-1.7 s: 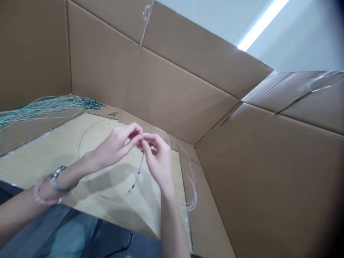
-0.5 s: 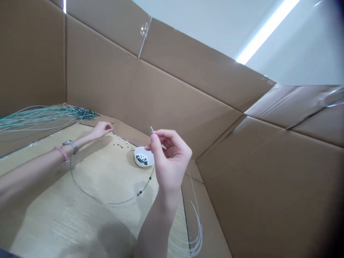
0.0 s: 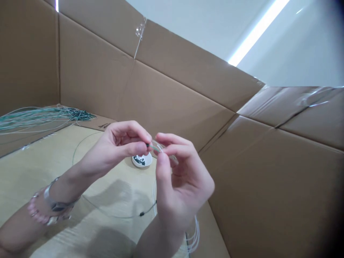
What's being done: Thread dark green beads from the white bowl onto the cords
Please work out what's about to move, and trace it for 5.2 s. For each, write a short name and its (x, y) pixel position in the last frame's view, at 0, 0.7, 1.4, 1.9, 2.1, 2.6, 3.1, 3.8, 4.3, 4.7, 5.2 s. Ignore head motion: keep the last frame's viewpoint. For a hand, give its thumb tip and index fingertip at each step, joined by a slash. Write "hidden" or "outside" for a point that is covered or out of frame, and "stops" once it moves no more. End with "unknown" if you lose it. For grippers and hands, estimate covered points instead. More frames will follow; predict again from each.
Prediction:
green and white cord pair: (126, 217) (129, 228) (132, 230) (130, 229) (128, 229) (130, 228) (131, 227) (124, 218) (116, 222) (117, 212) (119, 213)
dark green bead: (148, 145) (145, 146) (147, 150) (146, 149) (144, 147) (147, 150) (150, 156) (148, 150) hidden hidden hidden
left hand: (150, 148)/(148, 142) (150, 149)/(148, 142) (149, 153)/(151, 147) (148, 152)/(146, 147) (145, 149)/(144, 145) (149, 155)/(149, 150) (151, 159)/(151, 155) (142, 138)/(144, 140) (144, 135)/(143, 137) (126, 137)/(123, 136) (116, 145)/(114, 144)
right hand: (158, 153)/(158, 157) (153, 163)/(152, 164) (153, 163)/(150, 171) (152, 158)/(147, 161) (156, 160)/(150, 160) (157, 158)/(151, 161) (157, 156)/(150, 164) (150, 159)/(148, 161) (144, 141)/(142, 141) (156, 137)/(154, 141) (159, 140)/(157, 144)

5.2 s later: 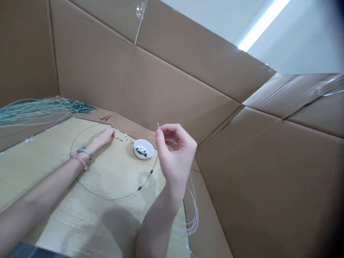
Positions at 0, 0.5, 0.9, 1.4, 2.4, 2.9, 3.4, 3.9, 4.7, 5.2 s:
green and white cord pair: (119, 199) (120, 202) (124, 210) (125, 217) (124, 215) (124, 214) (126, 213) (128, 214) (133, 213) (130, 209)
dark green bead: hidden hidden (140, 139) (143, 142) (143, 141) (143, 142) (141, 142) (140, 142) (143, 148) (144, 148)
left hand: (118, 137)/(115, 136) (140, 120)/(139, 118) (143, 140)/(142, 136) (146, 142)/(149, 139) (139, 142)/(147, 135) (137, 143)/(148, 137) (138, 145)/(149, 145) (137, 143)/(141, 146) (143, 148)/(149, 148) (138, 148)/(145, 146)
right hand: (159, 131)/(157, 134) (162, 141)/(158, 144) (150, 148)/(149, 150) (152, 151)/(146, 158) (152, 151)/(145, 155) (152, 151)/(145, 153) (153, 151)/(145, 153) (155, 150)/(146, 156) (154, 150)/(148, 160) (148, 151)/(147, 157)

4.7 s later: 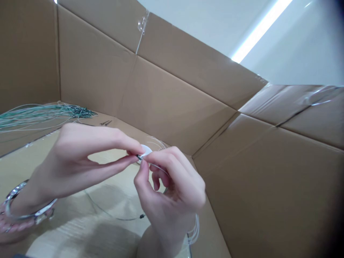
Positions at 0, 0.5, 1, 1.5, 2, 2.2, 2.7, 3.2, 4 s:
green and white cord pair: (127, 219) (125, 215) (117, 224) stops
dark green bead: (138, 156) (139, 156) (135, 147) (138, 143) (136, 141) (137, 142) (138, 144) (141, 144) (142, 144)
left hand: (138, 156)/(144, 157) (134, 156)/(140, 155) (138, 150)/(139, 147) (138, 142)/(137, 145) (139, 141)/(137, 141) (140, 142)/(138, 142) (141, 143)/(138, 144) (142, 145)/(144, 145) (144, 145)/(142, 146)
right hand: (149, 158)/(143, 168) (144, 159)/(142, 165) (141, 153)/(138, 160) (144, 153)/(141, 156) (147, 153)/(143, 158) (146, 153)/(142, 159) (146, 151)/(140, 158) (146, 150)/(142, 157) (148, 149)/(143, 153)

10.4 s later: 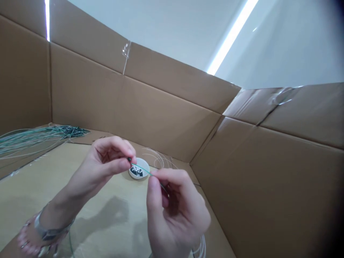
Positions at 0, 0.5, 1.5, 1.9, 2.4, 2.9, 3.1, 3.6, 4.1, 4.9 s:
green and white cord pair: (146, 172) (145, 251) (143, 251) (143, 251) (142, 250) (139, 249) (138, 250) (134, 251) (140, 252) (132, 250)
dark green bead: (130, 160) (129, 159) (129, 159) (130, 159) (138, 170) (130, 156) (131, 155) (132, 156) (135, 158) (138, 158)
left hand: (133, 163)/(130, 156) (132, 161)/(129, 156) (133, 160)/(132, 157) (132, 160)/(132, 157) (137, 170)/(141, 170) (133, 156)/(133, 154) (132, 154)/(133, 150) (135, 155)/(134, 153) (132, 158)/(136, 157) (138, 156)/(140, 159)
right hand: (153, 176)/(150, 181) (152, 175)/(149, 176) (149, 176)/(146, 177) (149, 175)/(145, 177) (144, 172)/(140, 176) (156, 164)/(152, 164) (156, 164)/(149, 166) (157, 166)/(148, 167) (159, 168)/(151, 171) (142, 161)/(138, 161)

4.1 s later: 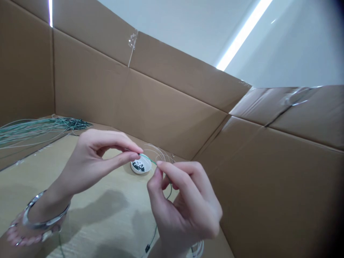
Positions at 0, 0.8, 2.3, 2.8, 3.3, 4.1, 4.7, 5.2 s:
green and white cord pair: (145, 253) (136, 249) (121, 257) (116, 254) (118, 256) outside outside outside
dark green bead: hidden hidden hidden hidden hidden (135, 142) (137, 157) (136, 159)
left hand: (137, 154)/(142, 154) (143, 153)/(145, 155) (141, 148)/(141, 149) unknown
right hand: (165, 166)/(157, 169) (147, 158)/(144, 157) (139, 150)/(138, 147) (148, 149)/(147, 157) (151, 149)/(150, 158) (157, 160)/(153, 163) (151, 170)/(146, 177) (148, 167)/(144, 173)

